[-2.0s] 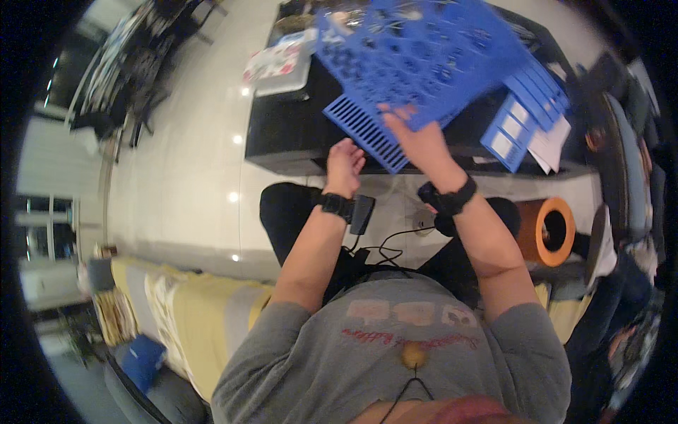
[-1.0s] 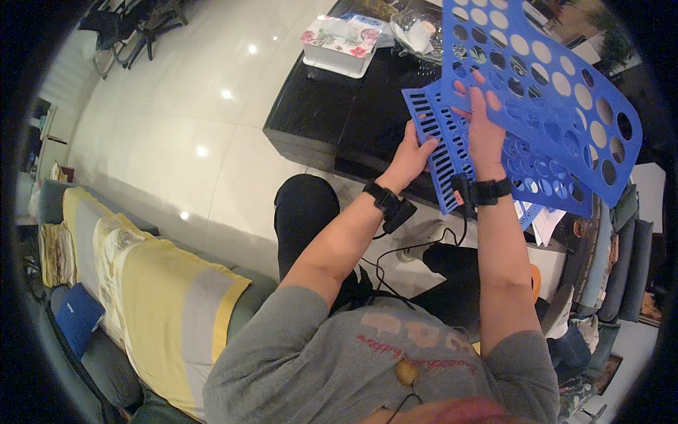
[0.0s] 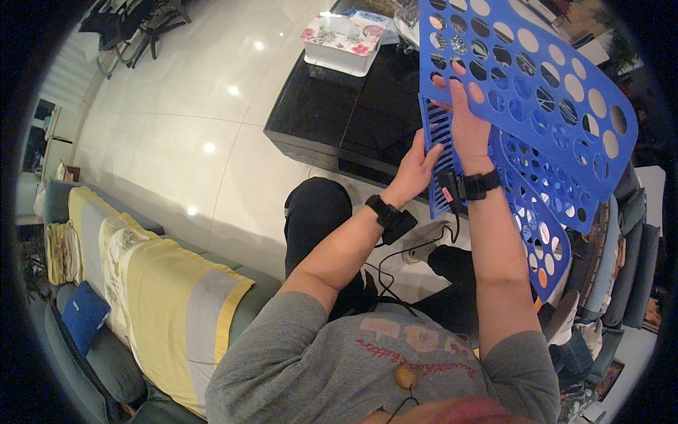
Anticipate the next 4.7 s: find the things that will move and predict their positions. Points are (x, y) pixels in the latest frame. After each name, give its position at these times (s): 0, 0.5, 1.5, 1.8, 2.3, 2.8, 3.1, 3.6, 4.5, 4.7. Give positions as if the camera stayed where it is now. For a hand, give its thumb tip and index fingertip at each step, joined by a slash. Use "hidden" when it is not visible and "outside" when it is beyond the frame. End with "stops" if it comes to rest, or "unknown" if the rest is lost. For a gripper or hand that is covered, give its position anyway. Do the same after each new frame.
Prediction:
blue perforated file rack with dividers: (509, 132) (515, 142) (499, 135) (498, 139) (501, 144) (500, 146) (494, 145) (490, 159) (493, 156) (488, 130)
left hand: (438, 147)/(433, 129) (440, 144)/(434, 123) (433, 137)/(429, 120) (429, 135)/(430, 123) (429, 135)/(431, 124) (425, 133)/(431, 129) (415, 125)/(425, 134) (402, 121)/(415, 125) (411, 125)/(429, 128) (420, 158)/(434, 160)
right hand: (455, 82)/(450, 66) (452, 85)/(446, 68) (433, 117)/(437, 92) (434, 124)/(436, 102) (437, 126)/(440, 104) (439, 130)/(443, 108) (432, 134)/(434, 112) (428, 168)/(432, 148) (430, 147)/(436, 128) (431, 128)/(437, 114)

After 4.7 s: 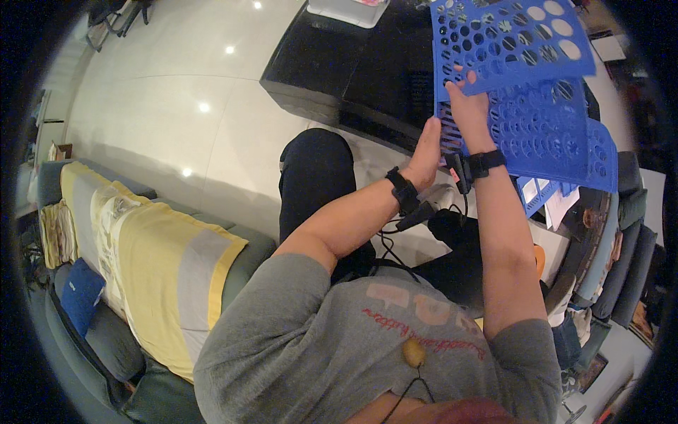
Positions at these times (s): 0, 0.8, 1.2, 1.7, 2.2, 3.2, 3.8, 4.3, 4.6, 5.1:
blue perforated file rack with dividers: (509, 95) (498, 95) (496, 95) (495, 97) (495, 98) (454, 84) (442, 82) (443, 89) (441, 90) (433, 91)
large blue plastic back panel: hidden (575, 166) (575, 166) (575, 166) (575, 166) (575, 166) (588, 184) (590, 194) (586, 173) (607, 182)
left hand: (435, 115)/(449, 119) (422, 108)/(435, 107) (419, 105)/(432, 107) (412, 118)/(410, 79) (426, 89)/(406, 40) (386, 98)/(388, 66) (374, 100)/(368, 60) (370, 91)/(372, 67) (359, 94)/(362, 75) (352, 97)/(353, 75)
right hand: (448, 86)/(455, 72) (438, 113)/(440, 98) (434, 131)/(437, 117) (408, 115)/(418, 96) (562, 198)/(561, 195) (553, 186)/(551, 187) (558, 233)/(561, 229) (554, 231)/(559, 226) (551, 205)/(555, 198) (582, 224)/(584, 219)

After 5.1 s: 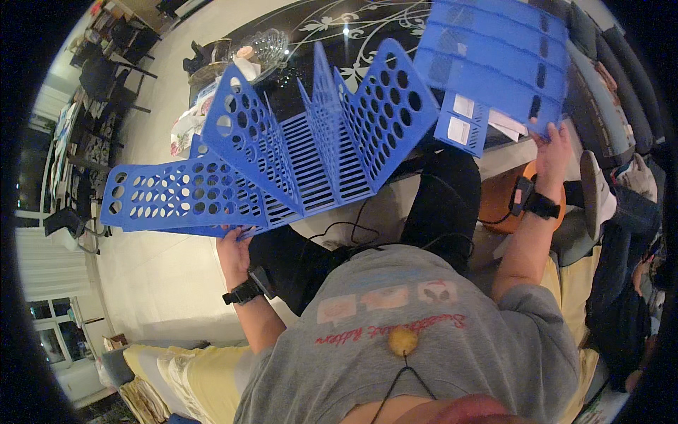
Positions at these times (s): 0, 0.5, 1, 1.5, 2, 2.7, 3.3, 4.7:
large blue plastic back panel: (498, 58) (518, 74) (502, 69) (485, 72) (464, 90) stops
narrow blue plastic panel with labels: (463, 119) (463, 119) (463, 119) (463, 119) (454, 135) (499, 66) (471, 81) (309, 49)
left hand: (237, 228)/(229, 210) (240, 230)/(233, 215) (242, 228)/(236, 215) (247, 227)/(241, 213) (248, 224)/(238, 209) (244, 221)/(241, 211) (243, 221)/(237, 209) (243, 216)/(241, 203)
right hand: (549, 123)/(548, 114) (558, 129)/(557, 122) (534, 112)/(532, 104) (516, 115)/(513, 111) (465, 164)/(460, 132) (563, 125)/(563, 116) (537, 136)/(537, 128) (426, 64)/(425, 55)

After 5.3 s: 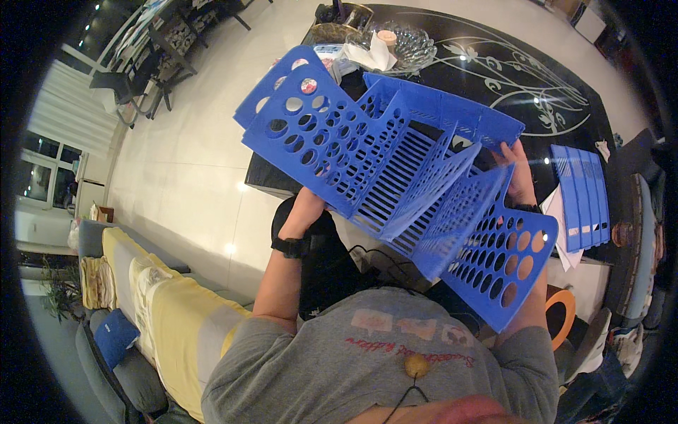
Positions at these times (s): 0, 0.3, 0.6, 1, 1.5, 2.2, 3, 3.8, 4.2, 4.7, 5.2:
blue perforated file rack with dividers: (392, 185) (393, 185) (399, 188) (394, 185) (401, 184) (406, 187) (432, 171) (438, 172) (435, 187) (427, 209) (427, 217)
large blue plastic back panel: (581, 196) (581, 196) (581, 196) (581, 196) (581, 196) (590, 202) (619, 197) hidden hidden hidden hidden
narrow blue plastic panel with labels: (445, 109) (448, 115) (458, 128) (462, 129) (506, 138) stops
left hand: (330, 182)/(334, 171) (327, 174)/(332, 166) (328, 176)/(331, 163) (328, 175)/(328, 161) (337, 154)/(337, 145) (329, 172)/(325, 161) (356, 196)/(349, 175) (309, 167)/(278, 132) (320, 170)/(266, 125) (337, 159)/(270, 112) (349, 159)/(303, 110)
right hand: (501, 141)/(498, 127) (500, 159)/(495, 144) (509, 169)/(501, 148) (509, 162)/(500, 151) (538, 178)/(535, 170) (566, 228)/(579, 230) (626, 245)/(629, 242) (629, 337)/(635, 339) (625, 345)/(632, 347) unknown

